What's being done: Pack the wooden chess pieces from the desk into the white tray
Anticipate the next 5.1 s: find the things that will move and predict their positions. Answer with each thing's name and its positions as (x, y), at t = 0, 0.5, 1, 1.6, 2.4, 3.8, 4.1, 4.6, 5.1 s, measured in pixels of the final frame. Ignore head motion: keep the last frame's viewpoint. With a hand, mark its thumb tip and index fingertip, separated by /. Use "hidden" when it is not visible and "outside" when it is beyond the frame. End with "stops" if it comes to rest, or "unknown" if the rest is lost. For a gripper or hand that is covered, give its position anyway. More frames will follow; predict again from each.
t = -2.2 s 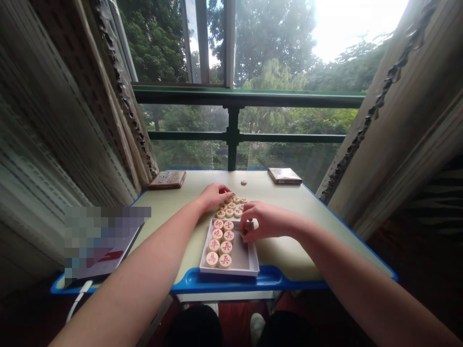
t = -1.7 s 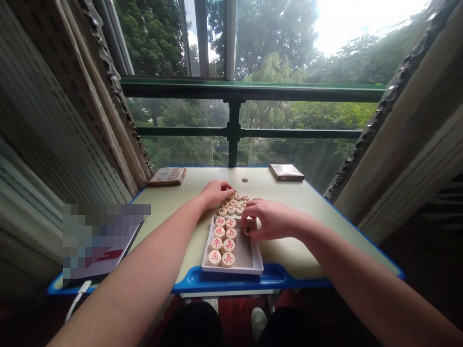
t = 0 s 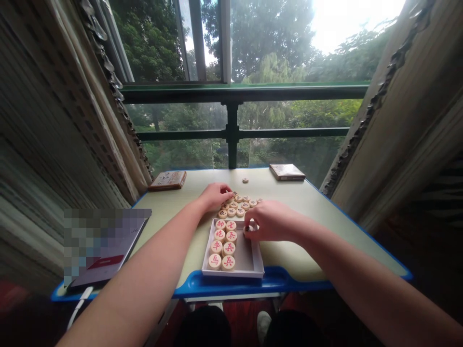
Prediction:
round wooden chess piece: (233, 195) (239, 186) (243, 193) (247, 229) stops
round wooden chess piece: hidden hidden hidden hidden hidden hidden (230, 196) (235, 190) (246, 192)
left hand: (233, 194)/(232, 194) (239, 186)/(239, 186) (243, 188)/(243, 190) (235, 180)/(236, 182) (229, 192)/(228, 193) (234, 196)/(235, 193) (234, 196)/(232, 192) (240, 193)/(236, 186) (245, 191)/(245, 187)
right hand: (249, 233)/(248, 228) (245, 198)/(244, 186) (245, 199)/(245, 192) (249, 233)/(250, 225) (262, 215)/(257, 215) (255, 198)/(251, 195) (257, 198)/(253, 198) (250, 197)/(245, 191) (247, 198)/(245, 193)

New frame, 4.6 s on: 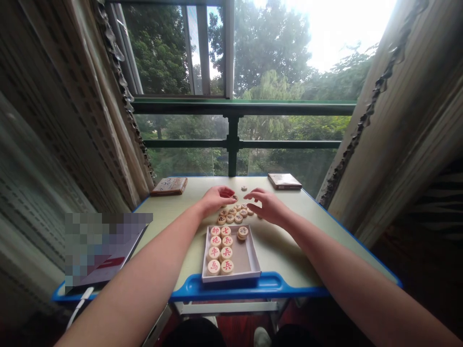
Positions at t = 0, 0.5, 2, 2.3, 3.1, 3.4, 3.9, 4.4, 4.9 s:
round wooden chess piece: (234, 198) (244, 200) (244, 252) (243, 252) (243, 244) stops
left hand: (239, 201)/(235, 194) (244, 199)/(244, 195) (233, 191)/(231, 193) (232, 192)/(230, 195) (233, 195)/(230, 197) (233, 197)/(230, 198) (229, 202)/(230, 201) (237, 209)/(238, 205) (237, 209)/(239, 207)
right hand: (248, 205)/(243, 199) (245, 206)/(243, 201) (248, 255)/(243, 249) (247, 250)/(245, 249) (246, 239)/(244, 233) (245, 232)/(244, 231) (260, 209)/(254, 206) (252, 211)/(250, 208) (251, 214)/(252, 209)

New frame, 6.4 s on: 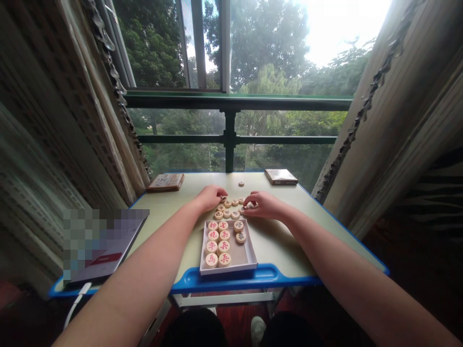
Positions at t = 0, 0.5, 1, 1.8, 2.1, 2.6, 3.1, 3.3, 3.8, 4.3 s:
round wooden chess piece: (218, 215) (218, 215) (218, 215) (214, 213) (214, 212) (233, 195) (237, 193) (239, 193) (242, 236) (241, 236)
left hand: (220, 197)/(228, 196) (221, 197)/(226, 196) (223, 198)/(223, 197) (218, 211)/(215, 204) (215, 213)/(216, 204) (235, 200)/(236, 186) (236, 197)/(238, 184) (235, 197)/(238, 177) (227, 189)/(230, 181) (226, 190)/(231, 182)
right hand: (244, 212)/(243, 206) (253, 202)/(252, 200) (254, 200)/(253, 199) (255, 200)/(253, 200) (256, 200)/(254, 200) (246, 197)/(241, 191) (239, 197)/(237, 194) (240, 199)/(240, 196) (246, 238)/(243, 239) (239, 249)/(236, 240)

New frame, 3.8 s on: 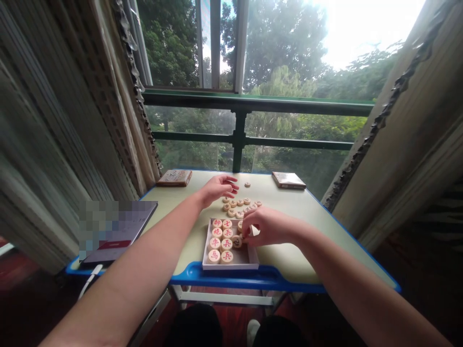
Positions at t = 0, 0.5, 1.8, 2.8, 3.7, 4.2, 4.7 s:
left hand: (234, 189)/(237, 181) (233, 190)/(238, 182) (232, 189)/(235, 184) (223, 194)/(229, 192) (223, 195)/(227, 195) (221, 192)/(226, 189) (225, 195)/(233, 193)
right hand: (250, 238)/(247, 239) (242, 248)/(240, 239) (247, 238)/(247, 238) (249, 239)/(248, 240) (248, 238)/(247, 237) (247, 237)/(246, 237) (256, 198)/(253, 193)

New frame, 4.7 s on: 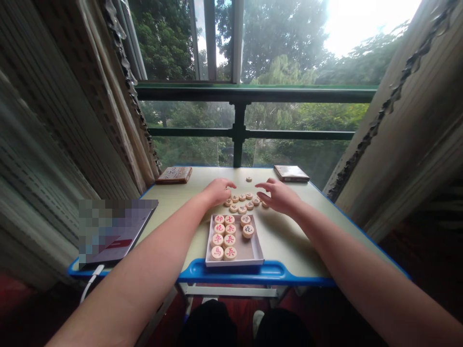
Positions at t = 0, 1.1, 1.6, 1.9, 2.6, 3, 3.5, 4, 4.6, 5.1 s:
round wooden chess piece: (249, 196) (249, 196) (251, 186) (250, 184) (255, 236) (251, 246) (251, 246) (249, 251) (249, 247) (249, 244)
left hand: (226, 191)/(235, 188) (232, 193)/(236, 194) (247, 192)/(246, 189) (250, 190)/(250, 190) (238, 182)/(234, 189) (218, 191)/(217, 199) (217, 188)/(217, 199) (217, 184)/(217, 201) stops
right hand: (258, 192)/(256, 187) (249, 195)/(248, 194) (251, 187)/(250, 183) (251, 189)/(248, 182) (257, 242)/(252, 232) (253, 253)/(250, 245) (251, 253)/(251, 245) (257, 257)/(250, 252) (257, 271)/(248, 262) (257, 263)/(251, 263)

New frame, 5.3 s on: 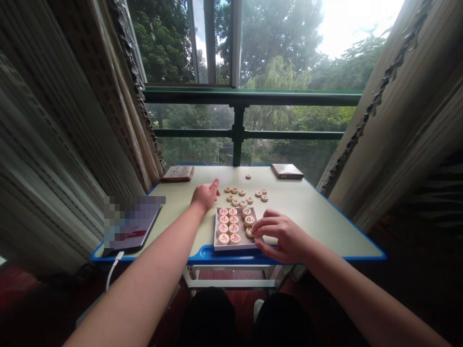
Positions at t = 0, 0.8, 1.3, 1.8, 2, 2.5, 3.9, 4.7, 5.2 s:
round wooden chess piece: (250, 200) (253, 201) (252, 223) (251, 229) (251, 230) (250, 229) hidden hidden hidden
round wooden chess piece: (243, 203) (243, 203) (243, 203) (243, 203) (243, 203) (243, 203) (252, 233) (245, 232) (244, 231)
right hand: (259, 243)/(255, 246) (254, 204)/(251, 202) (254, 229)/(250, 224) (253, 234)/(249, 231) (253, 233)/(249, 231) (255, 204)/(247, 202) (253, 242)/(254, 234) (251, 232)/(248, 228) (246, 235)/(244, 228)

